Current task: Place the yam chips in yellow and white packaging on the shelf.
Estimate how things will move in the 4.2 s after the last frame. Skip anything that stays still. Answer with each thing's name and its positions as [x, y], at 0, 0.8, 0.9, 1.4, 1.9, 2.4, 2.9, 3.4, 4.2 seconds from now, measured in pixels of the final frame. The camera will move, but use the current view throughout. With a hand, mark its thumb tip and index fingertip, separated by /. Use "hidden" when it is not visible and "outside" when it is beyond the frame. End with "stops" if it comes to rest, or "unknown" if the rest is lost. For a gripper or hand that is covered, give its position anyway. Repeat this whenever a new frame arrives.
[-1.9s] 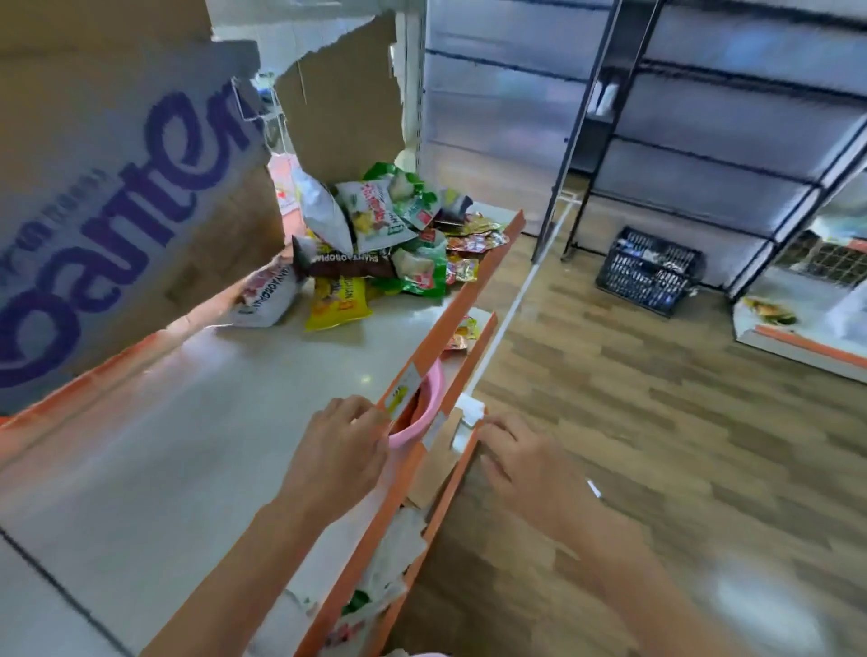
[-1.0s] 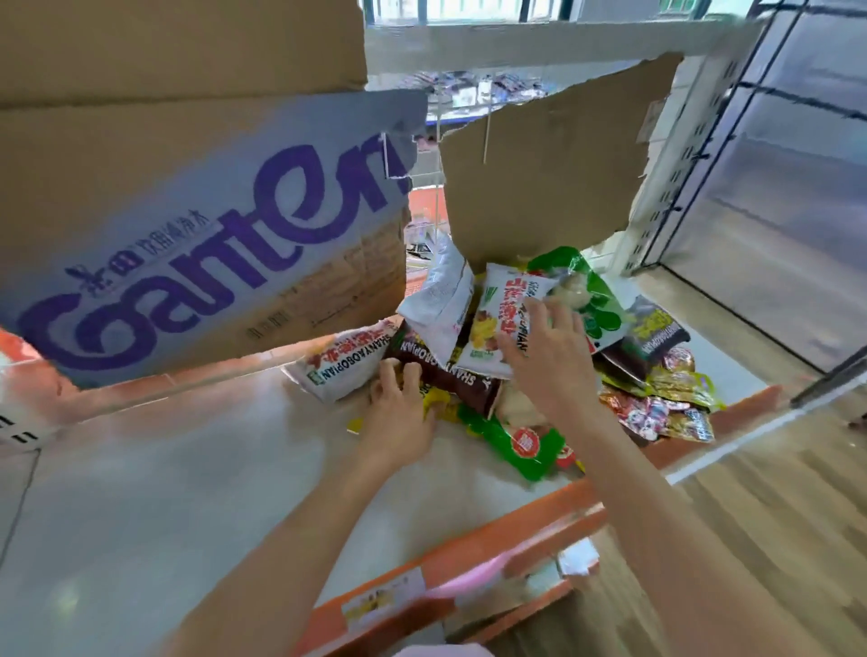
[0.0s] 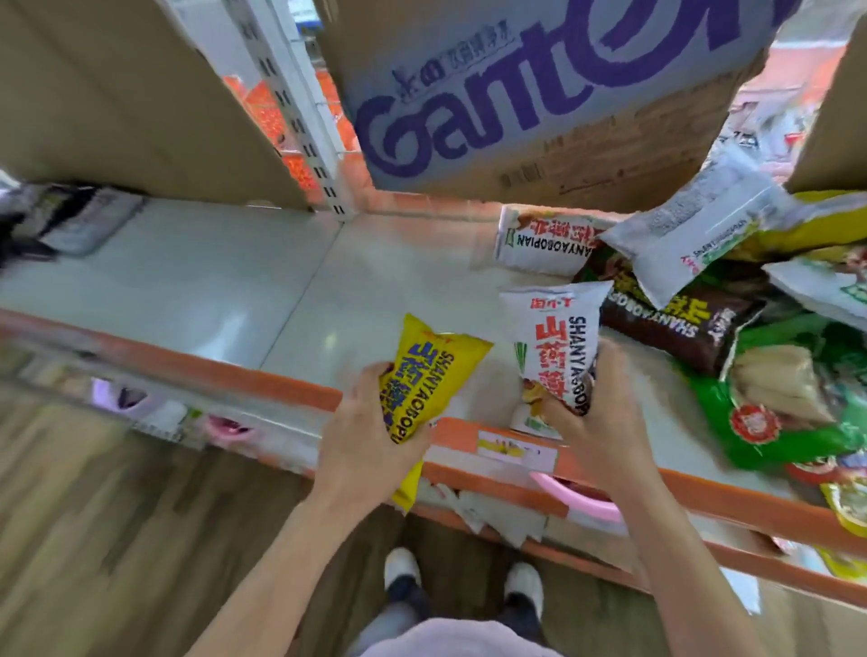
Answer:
yellow yam chips bag: [419, 396] [8, 534] outside outside [47, 300] [65, 273] [31, 248] outside [0, 257]
white yam chips bag: [555, 355] [59, 478] [12, 492] outside [89, 284] [95, 274] [50, 269] [41, 249] [54, 265]
left hand: [432, 422]/[397, 369] [10, 560]/outside outside outside [36, 310]/[9, 283] [36, 277]/[57, 246] [18, 267]/outside outside/[10, 257] [72, 353]/[85, 334]
right hand: [532, 396]/[561, 346] [71, 514]/[60, 472] [25, 530]/[10, 487] outside [68, 303]/[99, 279] [58, 277]/[119, 256] [23, 286]/[62, 261] [0, 267]/[68, 250] [96, 390]/[113, 359]

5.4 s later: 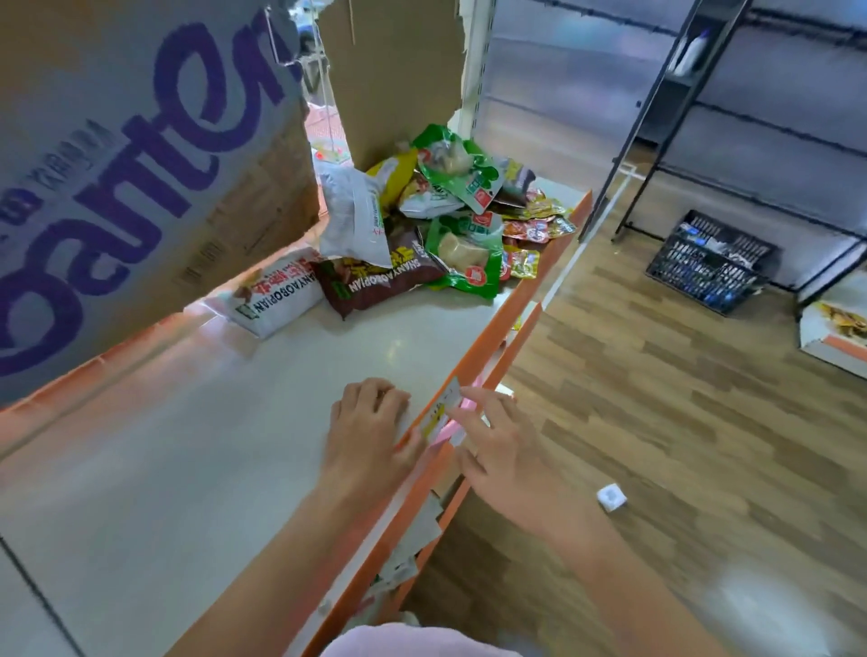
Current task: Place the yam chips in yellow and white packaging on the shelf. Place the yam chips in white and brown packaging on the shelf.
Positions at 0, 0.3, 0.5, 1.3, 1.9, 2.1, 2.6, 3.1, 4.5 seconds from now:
white yam chips bag: [352, 214] [352, 214] [352, 214] [380, 265] [323, 387] [317, 441] [269, 518] outside outside
brown yam chips bag: [379, 275] [379, 275] [379, 275] [409, 335] [373, 377] [351, 405] [335, 459] outside outside
left hand: [416, 426]/[403, 406] [410, 399]/[401, 396] [370, 396]/[363, 384] [400, 259]/[342, 230] [320, 392]/[330, 375] [311, 458]/[264, 437] [330, 517]/[265, 515] outside unknown
right hand: [467, 450]/[452, 416] [438, 388]/[423, 360] [419, 343]/[402, 317] [428, 318]/[434, 316] [395, 364]/[368, 330] [366, 402]/[355, 372] [347, 468]/[349, 438] outside outside

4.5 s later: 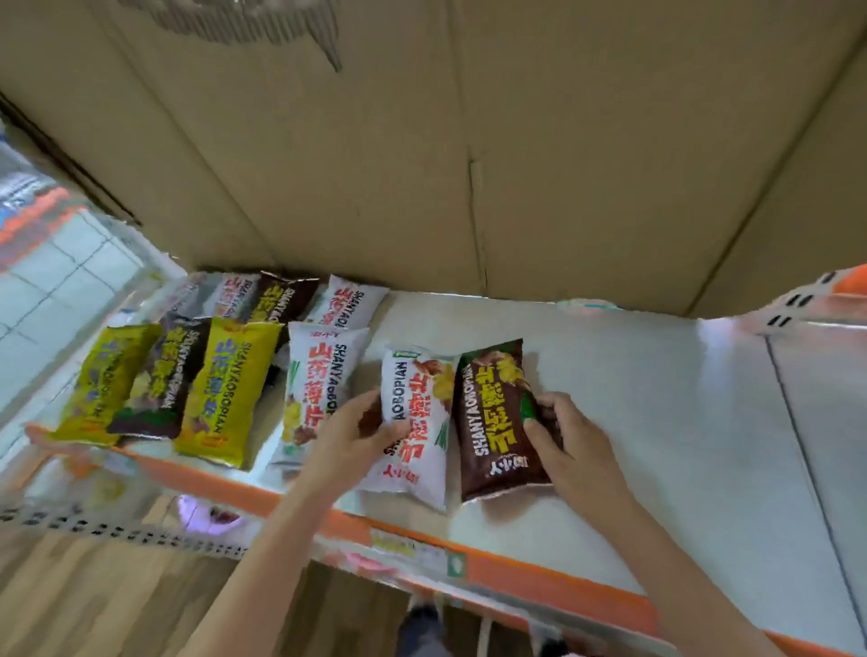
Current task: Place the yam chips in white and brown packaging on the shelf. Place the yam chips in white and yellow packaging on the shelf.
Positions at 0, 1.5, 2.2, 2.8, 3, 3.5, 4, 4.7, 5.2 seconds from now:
white yam chips bag: [413, 424] [427, 344] [376, 330] [390, 342] stops
brown yam chips bag: [499, 420] [528, 432] [463, 339] stops
left hand: [411, 422]/[408, 406] [453, 410]/[452, 378] [398, 402]/[419, 351] [418, 457]/[433, 434] [515, 565]/[542, 546] outside outside outside outside
right hand: [524, 419]/[525, 401] [527, 452]/[541, 384] [427, 385]/[459, 355] [471, 510]/[491, 477] [593, 640]/[602, 583] outside outside outside outside

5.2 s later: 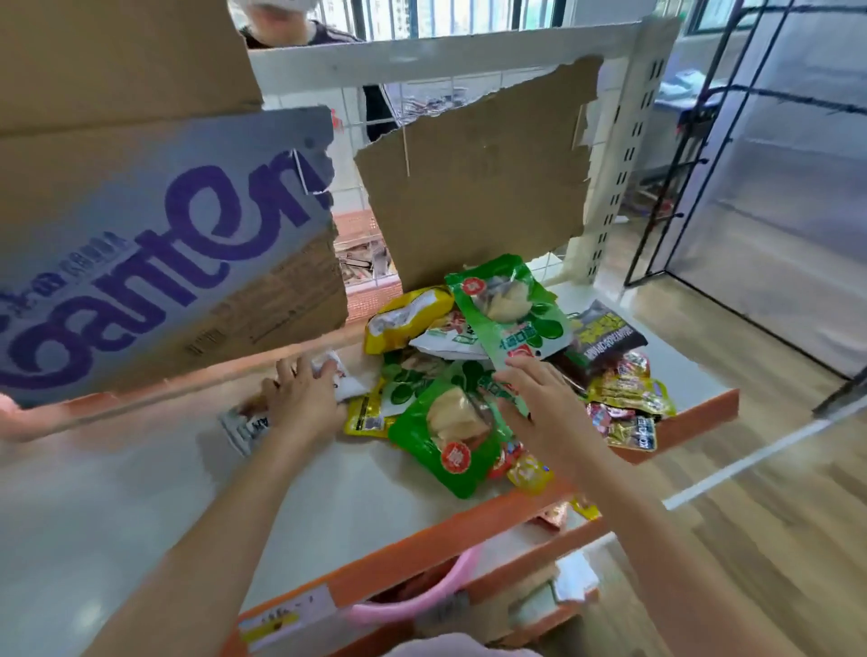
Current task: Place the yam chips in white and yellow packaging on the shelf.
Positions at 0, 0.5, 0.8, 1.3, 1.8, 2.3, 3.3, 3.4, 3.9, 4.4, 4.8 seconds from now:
white yam chips bag: [287, 404] [293, 474] [278, 507] [189, 565] [168, 576] outside hidden hidden outside outside outside
yellow yam chips bag: [408, 318] [407, 319] [383, 333] [281, 480] [259, 497] [57, 630] hidden hidden outside outside outside
left hand: [346, 398]/[330, 361] [344, 446]/[283, 412] [314, 493]/[230, 458] [215, 573]/[123, 568] [191, 588]/[94, 569] outside unknown
right hand: [499, 399]/[495, 375] [449, 319]/[439, 293] [416, 316]/[417, 316] [341, 457]/[350, 464] [250, 516]/[289, 485] [85, 643]/[85, 630] unknown

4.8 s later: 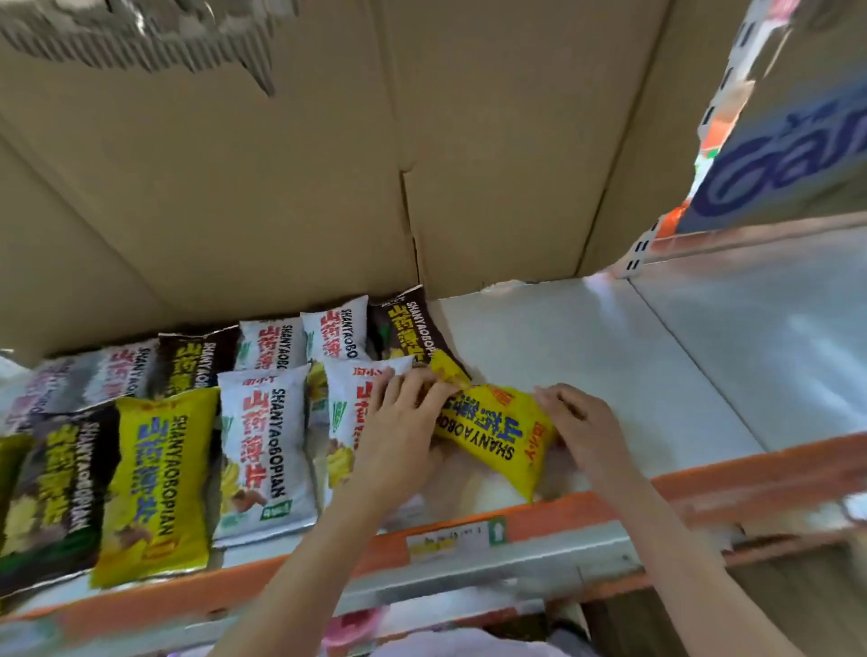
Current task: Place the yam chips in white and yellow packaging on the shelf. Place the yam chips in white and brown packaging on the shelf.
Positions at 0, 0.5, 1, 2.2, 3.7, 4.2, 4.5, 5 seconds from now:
white yam chips bag: [363, 427] [354, 432] [326, 450] hidden hidden hidden hidden hidden
yellow yam chips bag: [493, 427] [485, 396] [438, 438] [438, 445] stops
left hand: [450, 446]/[453, 392] [462, 448]/[439, 422] [398, 433]/[390, 406] outside outside outside outside outside
right hand: [532, 388]/[537, 416] [446, 418]/[469, 394] [436, 422]/[438, 406] outside outside outside outside outside

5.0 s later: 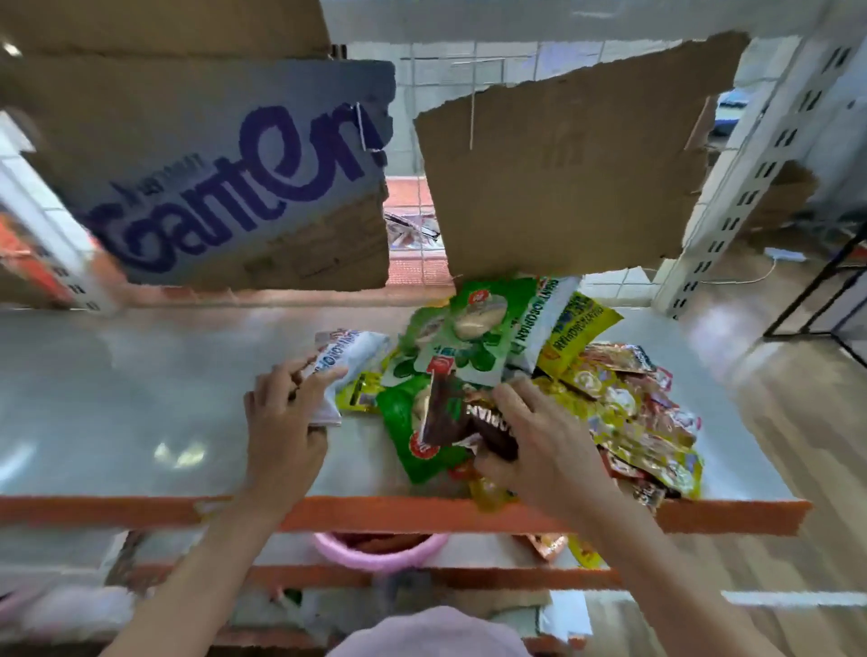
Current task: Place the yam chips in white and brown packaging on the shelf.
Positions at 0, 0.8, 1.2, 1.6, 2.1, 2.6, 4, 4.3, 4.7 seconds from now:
white yam chips bag: [339, 366] outside outside outside outside outside outside outside outside
brown yam chips bag: [471, 417] [97, 526] outside outside outside outside outside outside outside
left hand: [310, 422]/[342, 371] outside outside outside outside outside outside outside outside
right hand: [473, 457]/[490, 410] [102, 538]/[102, 488] outside outside outside outside outside outside outside

